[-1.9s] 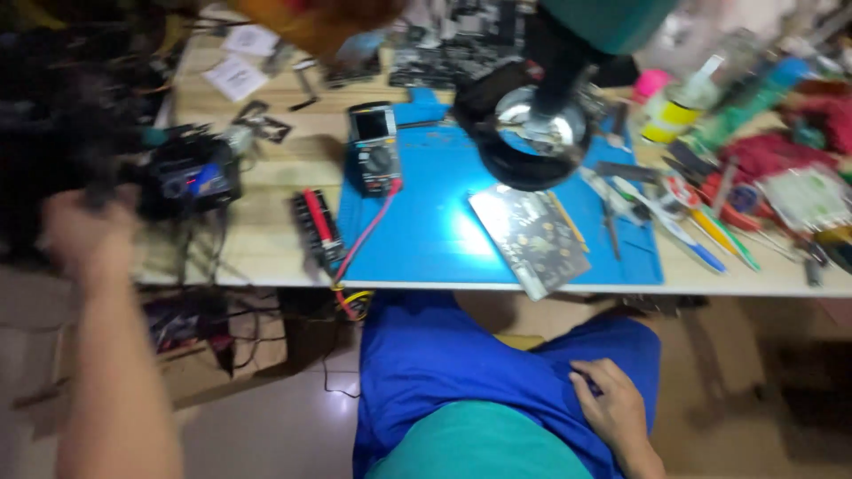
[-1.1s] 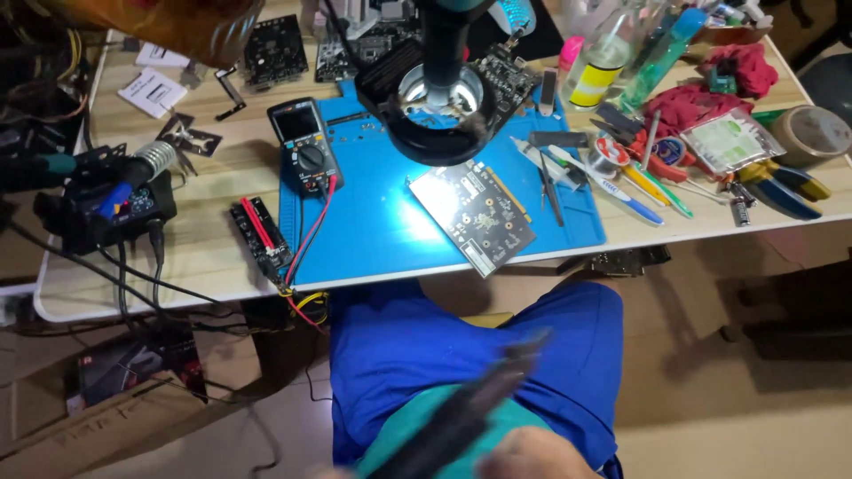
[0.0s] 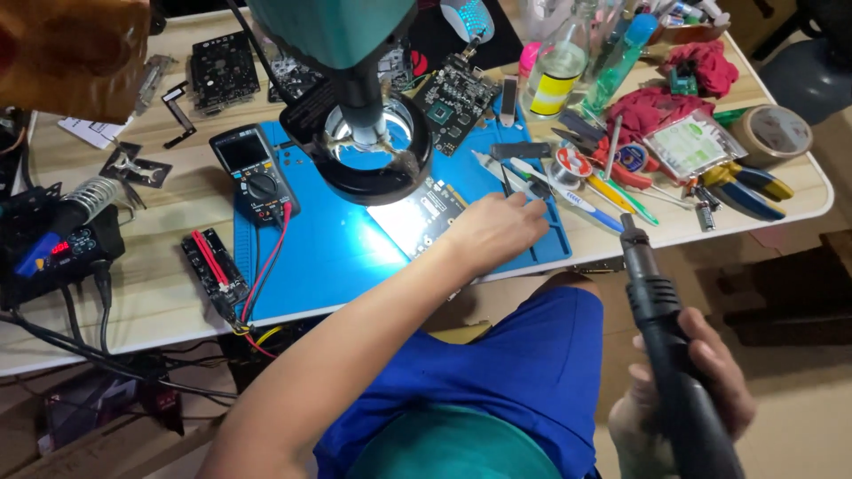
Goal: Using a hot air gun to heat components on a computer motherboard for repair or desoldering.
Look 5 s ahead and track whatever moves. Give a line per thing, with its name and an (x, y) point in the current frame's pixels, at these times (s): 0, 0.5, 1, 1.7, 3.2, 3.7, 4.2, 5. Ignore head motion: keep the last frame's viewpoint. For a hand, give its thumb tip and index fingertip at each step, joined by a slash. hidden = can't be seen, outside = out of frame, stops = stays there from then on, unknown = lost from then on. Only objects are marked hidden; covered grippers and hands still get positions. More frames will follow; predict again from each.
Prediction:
black hot air gun: (672, 366) (642, 328) (628, 307) (629, 317) (509, 228) (504, 215) (481, 219) (486, 214)
black tweezers: (506, 180) hidden hidden hidden (346, 214) (341, 211) (340, 213) (330, 222)
left hand: (521, 229)/(522, 237) (539, 220)/(524, 228) (534, 210)/(516, 220) (457, 143)/(472, 144) (358, 224)/(349, 206) (351, 218)/(348, 210) (355, 218)/(349, 205) (320, 228)/(338, 222)
right hand: (638, 367)/(701, 352) (633, 352)/(673, 315) (629, 350)/(678, 312) (623, 348)/(667, 310) (458, 241)/(460, 205) (453, 231)/(458, 198) (430, 234)/(441, 210) (429, 230)/(444, 201)

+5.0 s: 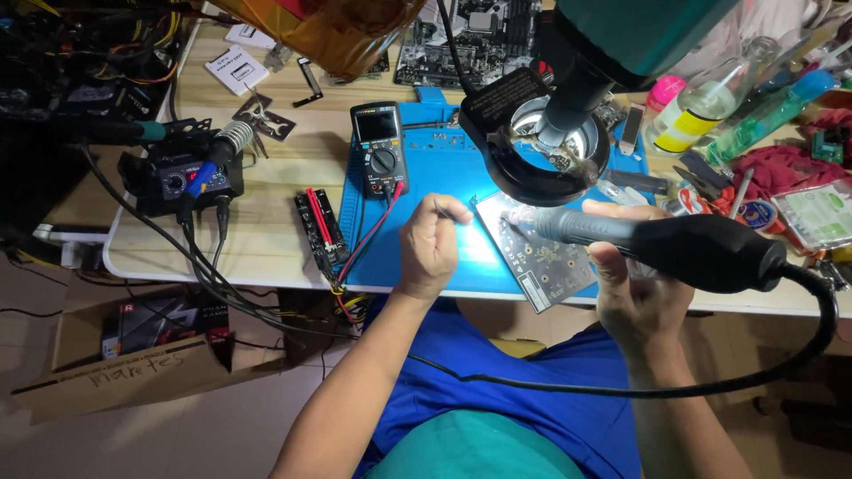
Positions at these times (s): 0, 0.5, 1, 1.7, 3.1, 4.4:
black hot air gun: (659, 245) (652, 234) (656, 235) (664, 232) (651, 228) (652, 234)
black tweezers: (450, 213) (441, 189) (441, 190) (456, 180) (465, 210) (467, 213)
left hand: (443, 217)/(465, 215) (445, 207)/(455, 197) (443, 207)/(458, 209) (468, 196)/(466, 187) (481, 216)/(478, 208) (481, 218)/(481, 213)
right hand: (590, 247)/(607, 221) (577, 238)/(601, 204) (602, 243)/(591, 210) (595, 236)/(609, 212) (580, 230)/(594, 203) (586, 239)/(604, 206)

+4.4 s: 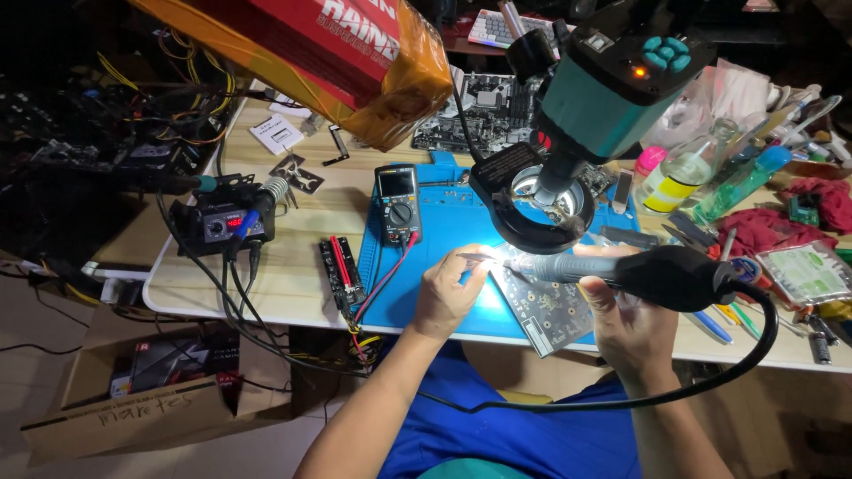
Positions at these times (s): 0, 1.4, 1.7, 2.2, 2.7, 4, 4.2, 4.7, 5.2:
black hot air gun: (632, 275) (648, 288) (663, 273) (687, 251) (672, 253) (664, 271) (666, 276) (660, 272) (658, 269)
black tweezers: (473, 257) (454, 241) (453, 239) (453, 239) (454, 244) (465, 245) (470, 246) stops
left hand: (486, 262)/(486, 258) (476, 253)/(469, 236) (474, 249)/(468, 233) (469, 245)/(469, 240) (476, 252)/(470, 238) (479, 249)/(479, 235) (481, 252)/(481, 235) (483, 254)/(484, 238) (485, 254)/(484, 243)
right hand: (576, 279)/(591, 251) (604, 281)/(592, 254) (621, 268)/(610, 240) (644, 246)/(622, 225) (623, 252)/(609, 236) (601, 279)/(613, 257) (601, 279)/(615, 257) (598, 273)/(604, 253) (595, 275)/(604, 248)

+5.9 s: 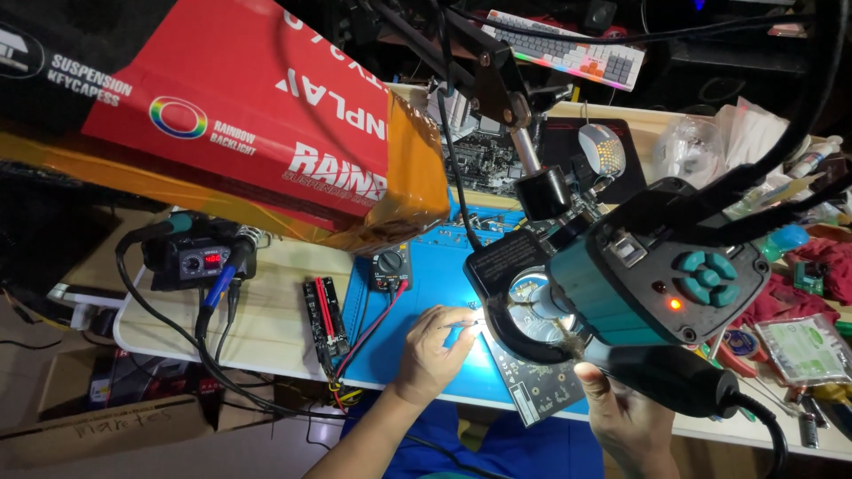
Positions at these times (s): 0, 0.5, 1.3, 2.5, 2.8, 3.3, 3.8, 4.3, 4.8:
black tweezers: (461, 322) (458, 327) (439, 312) (440, 315) (447, 316) (454, 321) stops
left hand: (475, 325)/(472, 318) (475, 326)/(473, 320) (453, 316)/(455, 306) (458, 318)/(458, 309) (462, 323)/(462, 309) (467, 325)/(468, 312) stops
right hand: (584, 371)/(594, 361) (582, 374)/(594, 348) (572, 363)/(588, 353) (576, 363)/(592, 367) (583, 368)/(600, 336) (580, 373)/(598, 338) stops

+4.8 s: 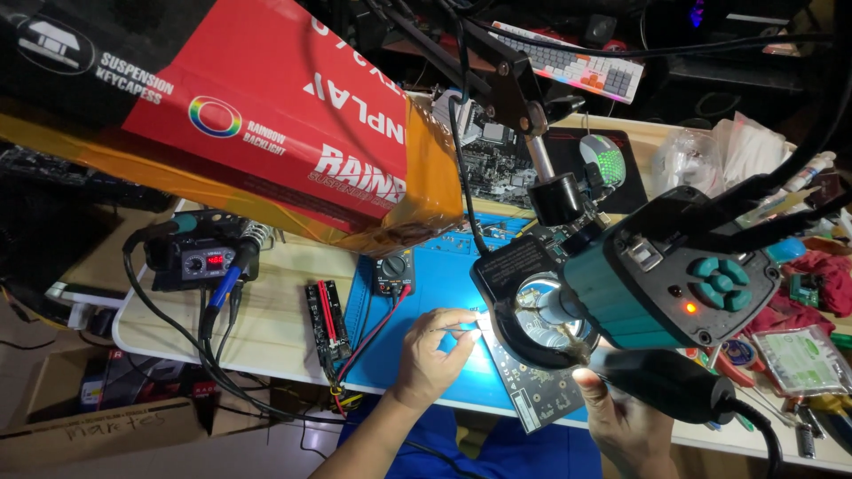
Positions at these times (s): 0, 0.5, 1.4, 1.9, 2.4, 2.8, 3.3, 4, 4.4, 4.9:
black hot air gun: (643, 374) (649, 375) (645, 375) (650, 377) (649, 376) (650, 377) (650, 377) (653, 381) (627, 408) (528, 446)
black tweezers: (457, 326) (454, 327) (452, 325) (452, 326) (451, 326) (452, 325) (451, 325) (431, 331) (438, 330) (445, 330)
left hand: (472, 330)/(473, 317) (476, 332)/(472, 319) (471, 331)/(469, 320) (471, 332)/(469, 321) (471, 331)/(470, 320) (471, 332)/(470, 320) (470, 331)/(469, 320) (449, 331)/(447, 315) (454, 387)/(449, 334) (445, 359)/(438, 321)
right hand: (582, 379)/(596, 346) (583, 376)/(603, 335) (579, 376)/(602, 332) (580, 377)/(605, 330) (580, 378)/(605, 333) (582, 376)/(605, 335) (582, 379)/(604, 333) (585, 377)/(604, 338) (570, 394)/(609, 360) (498, 430)/(512, 396)

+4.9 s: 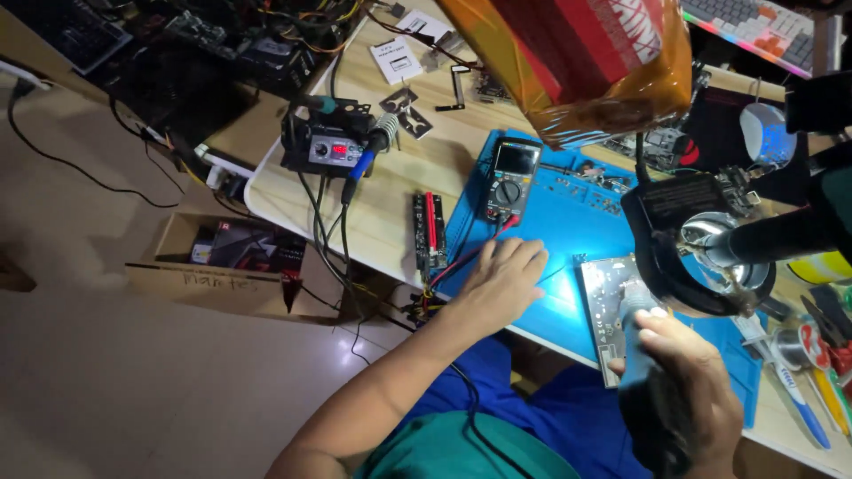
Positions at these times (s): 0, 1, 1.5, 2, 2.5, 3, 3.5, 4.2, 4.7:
black hot air gun: (646, 386) (342, 341) (279, 366) (417, 351) (527, 314) (556, 306) (555, 299) (567, 300) (559, 301)
blue-handled soldering iron: (362, 162) (362, 162) (355, 166) (658, 355) (697, 394) (681, 394) (687, 393) stops
left hand: (539, 299)/(544, 260) (380, 398)/(305, 391) (230, 364)/(290, 372) (385, 394)/(372, 382) (578, 329)/(573, 278) (608, 318)/(595, 276) stops
right hand: (611, 365)/(642, 334) (416, 268)/(426, 252) (371, 157)/(359, 138) (614, 321)/(623, 309) (658, 355)/(669, 345) (643, 356)/(657, 344) stops

